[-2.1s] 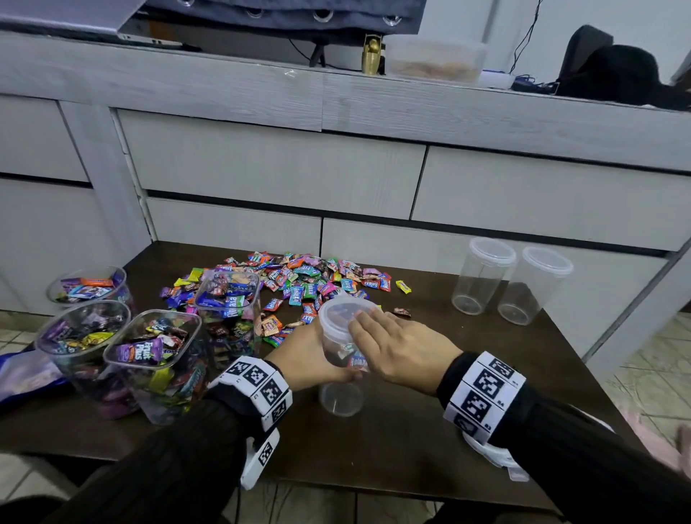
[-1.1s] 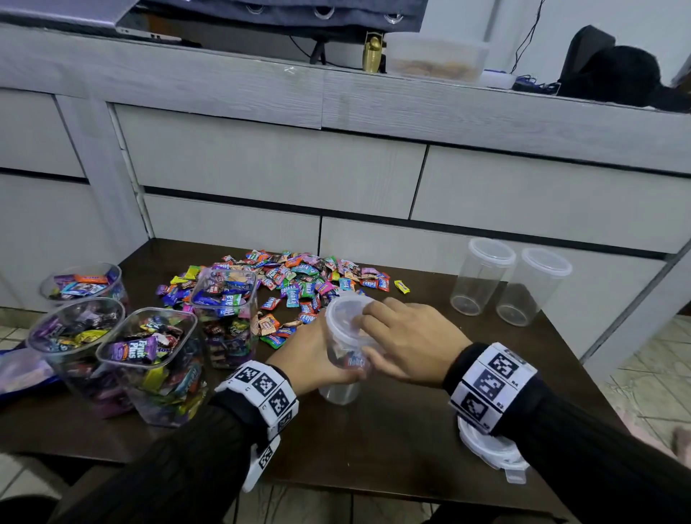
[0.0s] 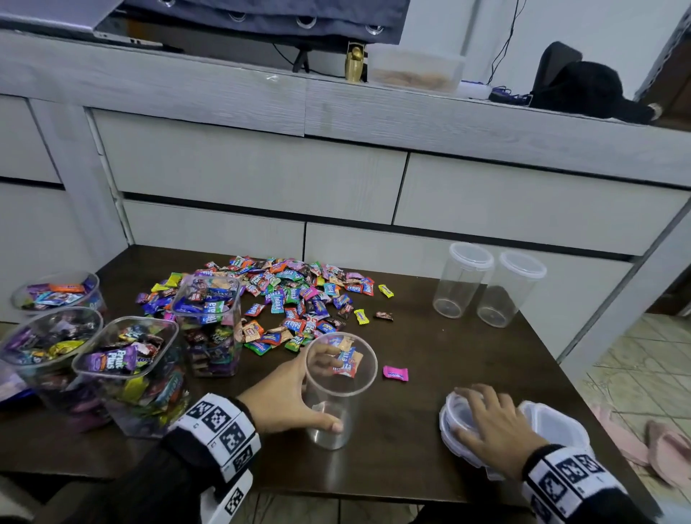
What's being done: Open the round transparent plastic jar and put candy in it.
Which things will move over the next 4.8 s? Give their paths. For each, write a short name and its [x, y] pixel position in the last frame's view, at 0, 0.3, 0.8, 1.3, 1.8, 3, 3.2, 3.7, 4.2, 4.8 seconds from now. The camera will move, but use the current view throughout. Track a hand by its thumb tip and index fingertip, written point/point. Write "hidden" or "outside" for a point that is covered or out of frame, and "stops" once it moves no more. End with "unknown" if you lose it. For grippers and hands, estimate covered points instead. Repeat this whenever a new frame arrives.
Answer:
handful of wrapped candies: hidden hidden hidden hidden hidden [346, 319] [348, 325] [383, 287] [344, 305] [336, 349]
handful of wrapped candies: hidden hidden hidden hidden hidden [311, 317] [308, 315] [306, 283] [312, 256] [308, 270]
left hand: [341, 429]/[337, 347] [305, 339]/[308, 321] [311, 340]/[270, 313] [317, 309]/[295, 283] [332, 323]/[308, 292] [317, 322]/[309, 313] [316, 321]/[303, 313] [319, 283]/[312, 280] [325, 257]/[320, 253] [322, 269]/[318, 262]
right hand: [448, 423]/[453, 385] [434, 403]/[447, 362] [354, 362]/[371, 339] [343, 316]/[356, 294] [308, 343]/[313, 295] [346, 329]/[347, 304] [358, 334]/[358, 317] [372, 294]/[374, 280] [334, 314]/[331, 292] [323, 349]/[327, 349]

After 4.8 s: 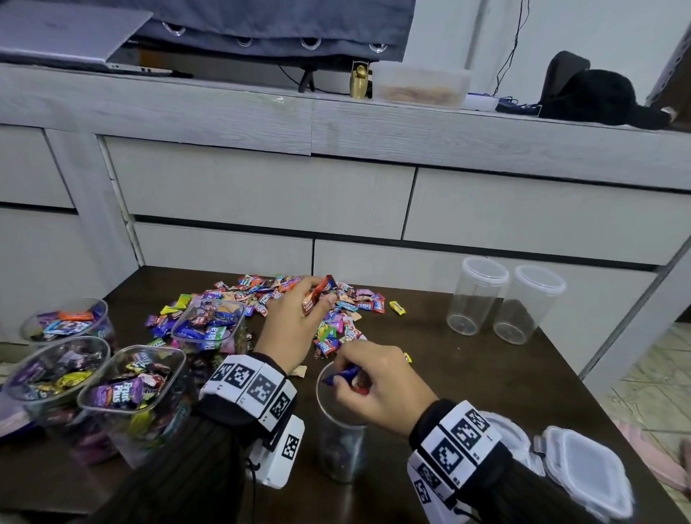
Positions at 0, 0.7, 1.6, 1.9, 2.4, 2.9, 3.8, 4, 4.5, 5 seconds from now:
round clear plastic jar: [344, 427] [350, 420] [349, 409] [349, 410] [349, 398] stops
handful of wrapped candies: [348, 377] [342, 448] hidden hidden hidden hidden hidden hidden hidden hidden
handful of wrapped candies: [317, 293] [328, 296] [364, 352] [368, 373] hidden hidden hidden hidden hidden hidden
left hand: [331, 291]/[327, 284] [343, 295]/[342, 285] [371, 361]/[376, 345] [374, 373]/[385, 344] [354, 335]/[362, 317] [323, 379]/[298, 349] [339, 365]/[333, 308] [339, 353]/[331, 315] [330, 350]/[327, 310] [330, 346]/[327, 328]
right hand: [334, 378]/[338, 377] [345, 449]/[348, 344] [342, 412]/[355, 339] [346, 411]/[355, 338] [351, 387]/[363, 320] [371, 388]/[395, 361] [326, 350]/[336, 308] [337, 346]/[335, 318] [334, 355]/[339, 319] [339, 352]/[338, 331]

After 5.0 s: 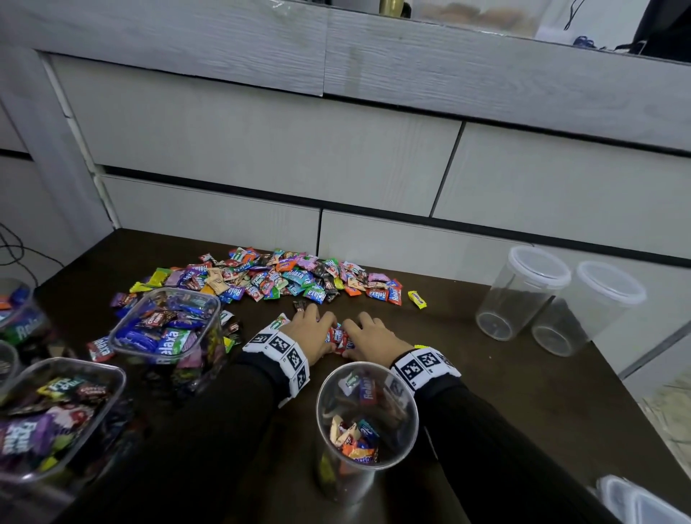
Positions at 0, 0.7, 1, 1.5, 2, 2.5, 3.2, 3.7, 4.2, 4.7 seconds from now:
handful of wrapped candies: [330, 336] [314, 332] [323, 290] [389, 366] [396, 397] hidden hidden hidden hidden hidden
handful of wrapped candies: [344, 341] [388, 338] [411, 325] [424, 323] [425, 328] [420, 311] [362, 359] [358, 388] hidden hidden
left hand: [334, 344]/[331, 320] [320, 338]/[313, 321] [336, 293]/[335, 290] [404, 381]/[416, 369] [407, 411]/[412, 373] [405, 421]/[405, 396] [376, 481]/[381, 384] [378, 481]/[366, 379] [361, 457]/[371, 357] [316, 379]/[277, 332]
right hand: [344, 352]/[344, 325] [380, 350]/[377, 334] [399, 337]/[399, 315] [397, 339]/[401, 321] [406, 340]/[408, 318] [399, 323]/[401, 297] [346, 380]/[346, 346] [342, 394]/[343, 374] [382, 361]/[380, 353] [375, 394]/[403, 344]

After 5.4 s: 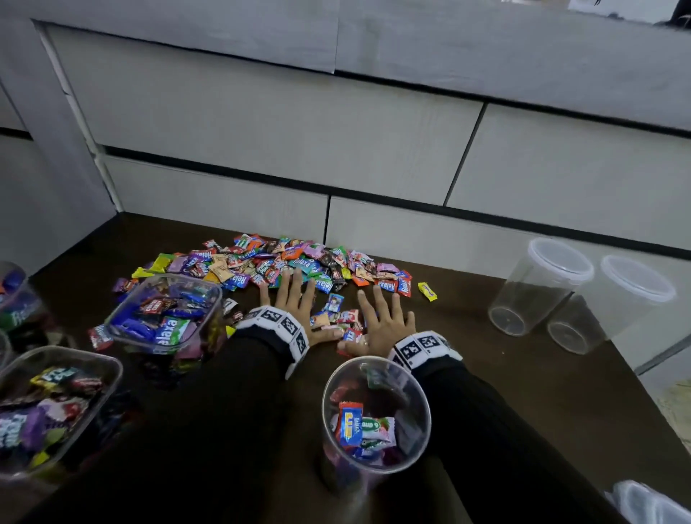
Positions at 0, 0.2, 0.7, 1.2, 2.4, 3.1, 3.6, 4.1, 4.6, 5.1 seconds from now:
round clear plastic jar: [369, 426] [369, 426] [369, 426] [369, 426] [369, 426] [369, 426] [369, 426] [364, 425] [358, 430] [358, 434]
handful of wrapped candies: hidden hidden hidden hidden [428, 305] [372, 384] [369, 411] hidden hidden hidden
handful of wrapped candies: hidden hidden hidden [343, 341] [344, 260] [334, 271] [343, 272] [362, 262] [389, 354] [397, 383]
left hand: [339, 330]/[309, 278] [340, 326]/[327, 289] [352, 338]/[353, 296] [344, 347]/[344, 328] [359, 254]/[349, 249] [347, 267]/[338, 260] [357, 266]/[346, 259] [379, 259]/[369, 255] [419, 347]/[417, 330] [422, 403]/[408, 382]
right hand: [337, 346]/[356, 293] [339, 340]/[339, 306] [359, 384]/[375, 312] [350, 368]/[360, 338] [401, 298]/[406, 292] [348, 382]/[345, 367] [342, 393]/[340, 392] [385, 489]/[393, 328] [353, 485]/[370, 337] [357, 470]/[366, 358]

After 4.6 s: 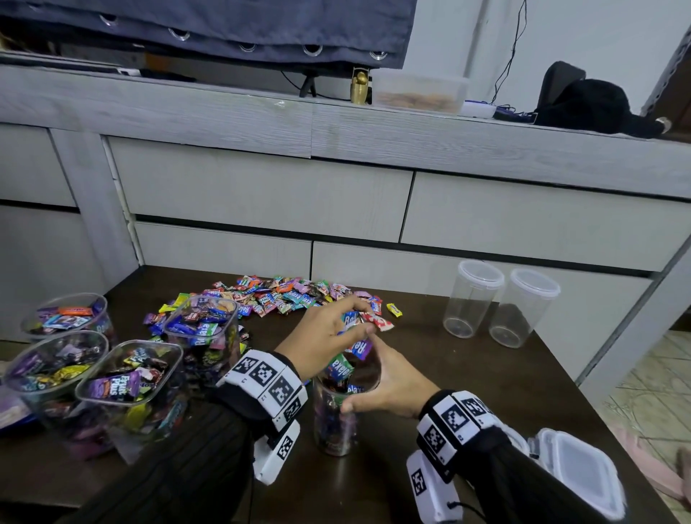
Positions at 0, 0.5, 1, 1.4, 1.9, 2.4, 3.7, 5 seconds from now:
handful of wrapped candies: [355, 333] [362, 352] [358, 363] [358, 341] [351, 379] hidden hidden hidden
left hand: [371, 321]/[370, 312] [375, 353]/[368, 347] [379, 367]/[352, 366] [373, 339]/[373, 339] [350, 352]/[370, 330] [293, 331]/[304, 323] [291, 291]/[255, 280] [324, 341]/[328, 316]
right hand: [335, 405]/[344, 327] [337, 402]/[341, 338] [339, 405]/[342, 342] [337, 402]/[343, 335] [339, 403]/[343, 345] [381, 321]/[379, 322] [338, 308]/[368, 289] [345, 342]/[350, 319]

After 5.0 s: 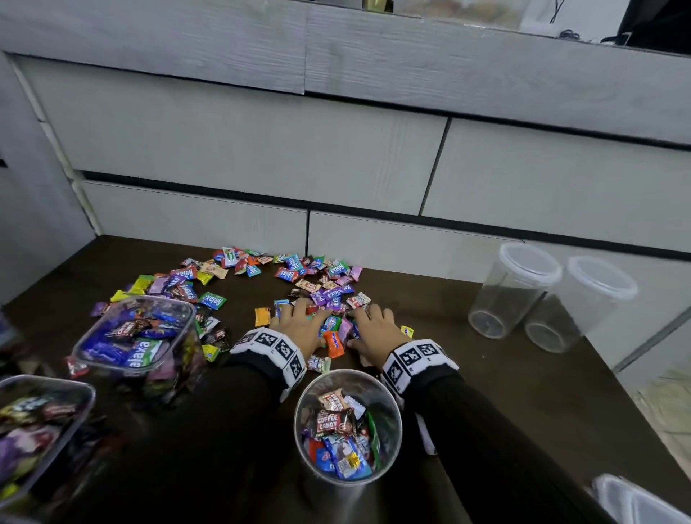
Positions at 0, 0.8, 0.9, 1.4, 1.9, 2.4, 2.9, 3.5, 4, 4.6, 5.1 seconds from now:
handful of wrapped candies: [314, 314] [312, 299] [309, 294] [362, 320] [366, 414] [369, 417] [369, 419] [349, 443] [349, 443] hidden hidden
handful of wrapped candies: [354, 322] [385, 316] [390, 314] [403, 316] [407, 326] [414, 325] [412, 327] [419, 314] [355, 358] [344, 398] [334, 427]
left hand: [321, 339]/[327, 307] [313, 304]/[312, 284] [314, 296]/[313, 282] [381, 318]/[386, 296] [393, 416]/[401, 397] [392, 413]/[392, 395] [403, 429]/[400, 379] [390, 497]/[386, 353] [377, 499]/[335, 313] [379, 479]/[356, 322] [378, 493]/[356, 332]
right hand: [347, 342]/[353, 312] [378, 331]/[379, 305] [379, 332]/[382, 304] [389, 337]/[390, 309] [393, 347]/[396, 318] [400, 345]/[400, 319] [398, 346]/[400, 321] [406, 333]/[410, 304] [340, 386]/[340, 349] [334, 426]/[329, 359] [336, 403]/[322, 388]

